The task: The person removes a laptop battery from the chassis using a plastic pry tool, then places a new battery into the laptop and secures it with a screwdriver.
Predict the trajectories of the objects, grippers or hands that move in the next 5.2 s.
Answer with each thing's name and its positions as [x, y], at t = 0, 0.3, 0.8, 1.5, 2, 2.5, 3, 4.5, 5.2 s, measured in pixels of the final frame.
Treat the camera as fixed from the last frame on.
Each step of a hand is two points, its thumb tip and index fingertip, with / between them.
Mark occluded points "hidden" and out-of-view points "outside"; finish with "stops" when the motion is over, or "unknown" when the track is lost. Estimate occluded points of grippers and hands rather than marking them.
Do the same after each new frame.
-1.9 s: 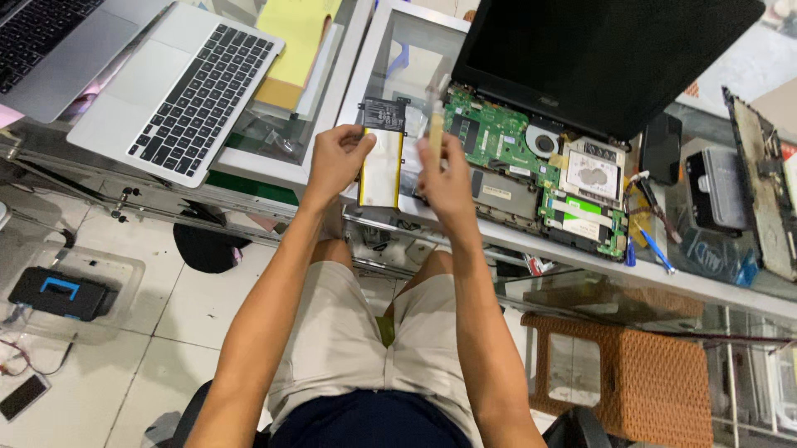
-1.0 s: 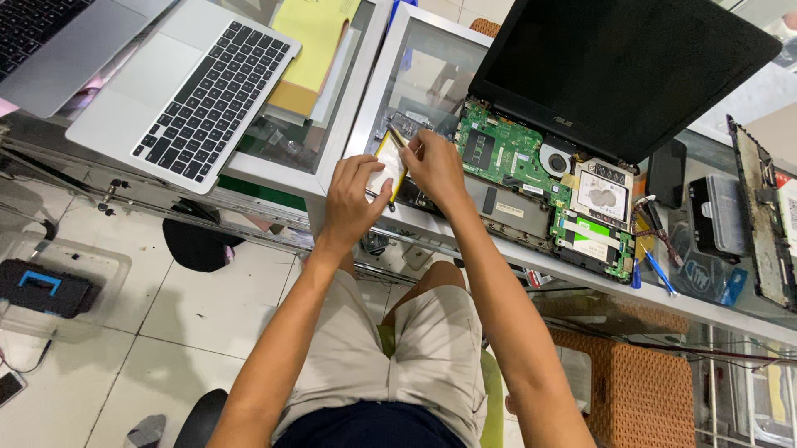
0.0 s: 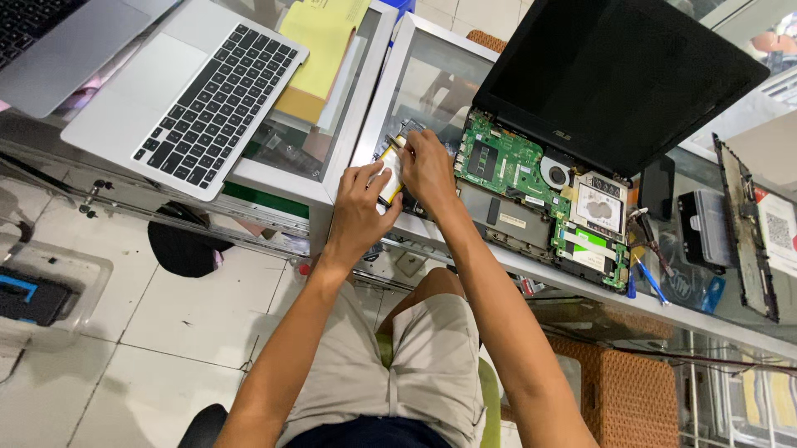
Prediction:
flat tan pry tool: [396, 143] [398, 138] [404, 126] [403, 150] [410, 131] [409, 124] [388, 173] [461, 247] [633, 304]
left hand: [399, 194]/[390, 173] [399, 195]/[390, 173] [398, 197]/[388, 171] [396, 195]/[385, 171] [395, 195]/[384, 171] [395, 196]/[382, 172] [386, 209]/[385, 196] [406, 181]/[382, 154] [483, 199]/[471, 178]
right hand: [401, 150]/[409, 155] [403, 146]/[411, 148] [408, 132]/[415, 135] [406, 161]/[413, 166] [409, 140]/[417, 145] [413, 133]/[419, 135] [391, 178]/[395, 182] [472, 219]/[466, 224] [622, 293]/[618, 297]

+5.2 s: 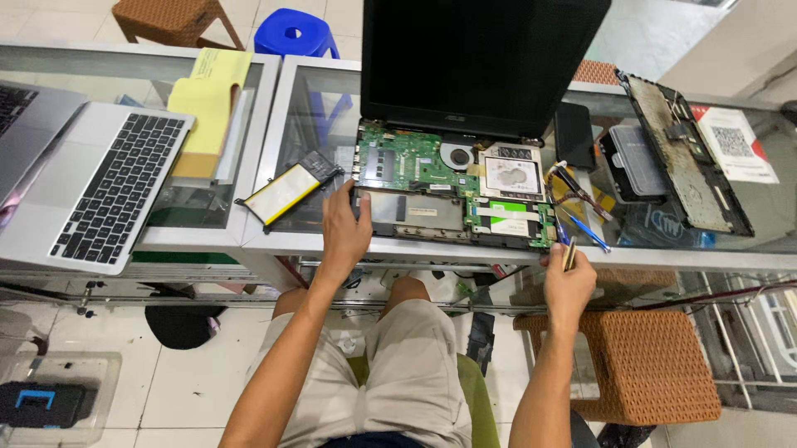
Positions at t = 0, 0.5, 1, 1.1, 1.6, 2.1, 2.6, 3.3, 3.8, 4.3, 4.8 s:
yellow-edged laptop battery: [289, 190] [289, 190] [289, 190] [289, 190] [289, 190] [305, 196] [297, 189] stops
flat tan pry tool: [569, 255] [572, 250] [581, 247] [581, 246] [582, 248] [541, 290] [323, 215] hidden hidden hidden hidden
left hand: [365, 197]/[353, 181] [360, 191]/[354, 172] [361, 195]/[359, 175] [362, 197]/[357, 176] [339, 197]/[327, 174] [291, 211]/[300, 174] [280, 170]/[281, 152] [272, 162]/[276, 150] [256, 156]/[272, 142] [242, 160]/[263, 142] [245, 160]/[261, 139]
right hand: [555, 246]/[555, 252] [561, 248]/[564, 253] [572, 243]/[570, 245] [572, 244]/[571, 243] [569, 241]/[569, 247] [547, 279]/[542, 263] [337, 223]/[325, 220] [293, 209]/[289, 210] [292, 202]/[294, 207] [291, 189]/[293, 189] [292, 211]/[292, 211]

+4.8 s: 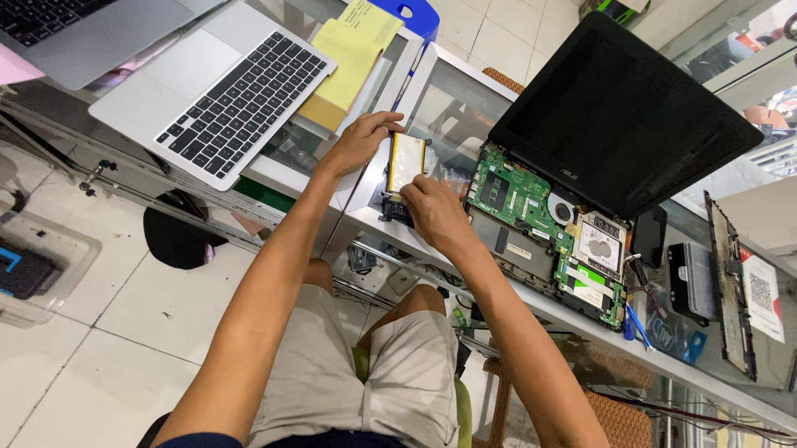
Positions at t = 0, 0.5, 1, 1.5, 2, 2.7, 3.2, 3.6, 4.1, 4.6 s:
yellow-edged laptop battery: [405, 174] [404, 171] [403, 170] [402, 168] [403, 169] [406, 170] [404, 166] [415, 163] [422, 171] [399, 188]
flat tan pry tool: hidden hidden hidden [390, 172] [396, 153] [399, 189] [393, 161] [424, 128] [477, 235] [426, 176]
left hand: [381, 132]/[404, 118] [381, 127]/[402, 117] [383, 122]/[403, 118] [375, 111]/[403, 118] [368, 106]/[394, 104] [372, 110]/[398, 109] [371, 107]/[396, 109] [376, 105]/[395, 107] [427, 176]/[414, 129] [393, 210]/[372, 177]
right hand: [406, 200]/[406, 200] [407, 194]/[404, 195] [406, 196]/[402, 199] [408, 179]/[404, 181] [408, 157]/[408, 160] [411, 190]/[411, 190] [406, 167]/[406, 169] [429, 141]/[429, 147] [485, 217]/[484, 215] [429, 186]/[433, 185]

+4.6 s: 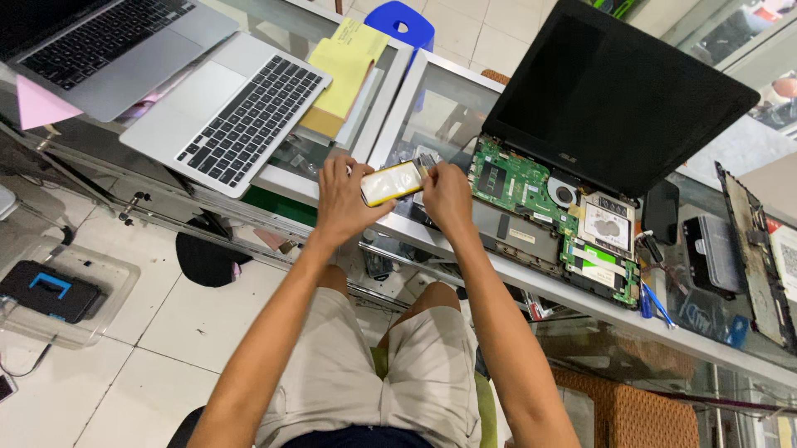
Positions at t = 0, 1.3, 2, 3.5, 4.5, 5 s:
yellow-edged laptop battery: [396, 182] [393, 175] [400, 163] [406, 168] [430, 253] [423, 287]
flat tan pry tool: [423, 171] [403, 169] [389, 172] [457, 127] [469, 258] [462, 279]
left hand: [393, 204]/[370, 174] [400, 201]/[374, 175] [390, 206]/[389, 187] [411, 206]/[380, 170] [415, 236]/[407, 218] [420, 262]/[416, 262]
right hand: [427, 179]/[431, 179] [408, 179]/[412, 178] [395, 181]/[399, 181] [459, 131]/[460, 131] [445, 249]/[444, 265] [435, 267]/[434, 278]

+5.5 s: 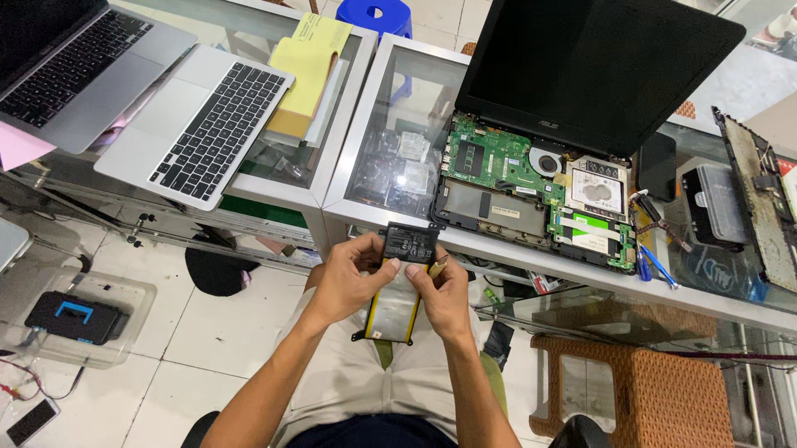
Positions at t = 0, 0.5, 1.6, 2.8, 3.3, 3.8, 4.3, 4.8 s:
yellow-edged laptop battery: [398, 284] [392, 284] [407, 252] [417, 252] [452, 261] [389, 176] [385, 166] [374, 162]
flat tan pry tool: [436, 268] [428, 267] [439, 268] [455, 278] [485, 294] [459, 235] [394, 160] [374, 162]
left hand: [397, 261]/[391, 265] [388, 256]/[381, 261] [393, 262]/[389, 254] [402, 247]/[409, 231] [437, 241]/[454, 238] [393, 165]/[381, 156] [400, 203]/[373, 166] [390, 191]/[358, 166]
right hand: [408, 265]/[408, 252] [401, 264]/[400, 252] [416, 268]/[412, 257] [425, 270]/[434, 258] [462, 274]/[472, 286] [461, 215]/[446, 207] [397, 164]/[401, 163] [384, 167]/[387, 168]

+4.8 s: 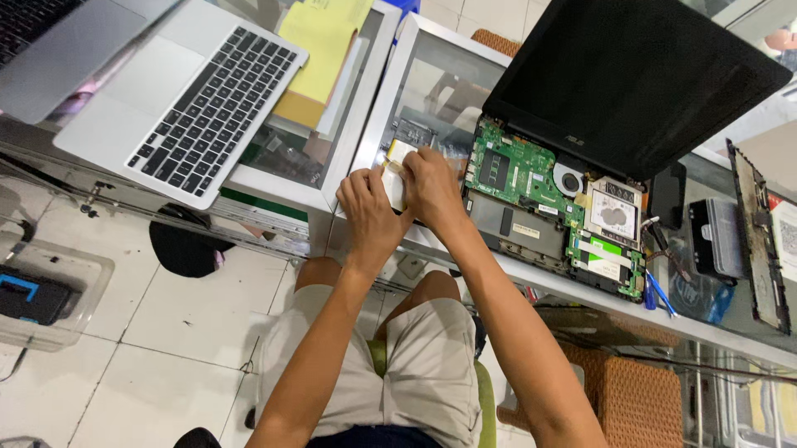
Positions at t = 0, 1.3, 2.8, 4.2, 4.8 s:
yellow-edged laptop battery: [398, 168] [399, 174] [402, 171] [474, 200] [544, 216]
flat tan pry tool: [394, 163] [404, 132] [450, 102] hidden hidden
left hand: [412, 201]/[381, 170] [412, 199]/[384, 170] [406, 216]/[393, 202] [453, 209]/[457, 196] [510, 194]/[520, 176]
right hand: [404, 170]/[407, 172] [411, 135]/[415, 140] [432, 129]/[432, 125] [521, 208]/[525, 184] [588, 246]/[583, 245]

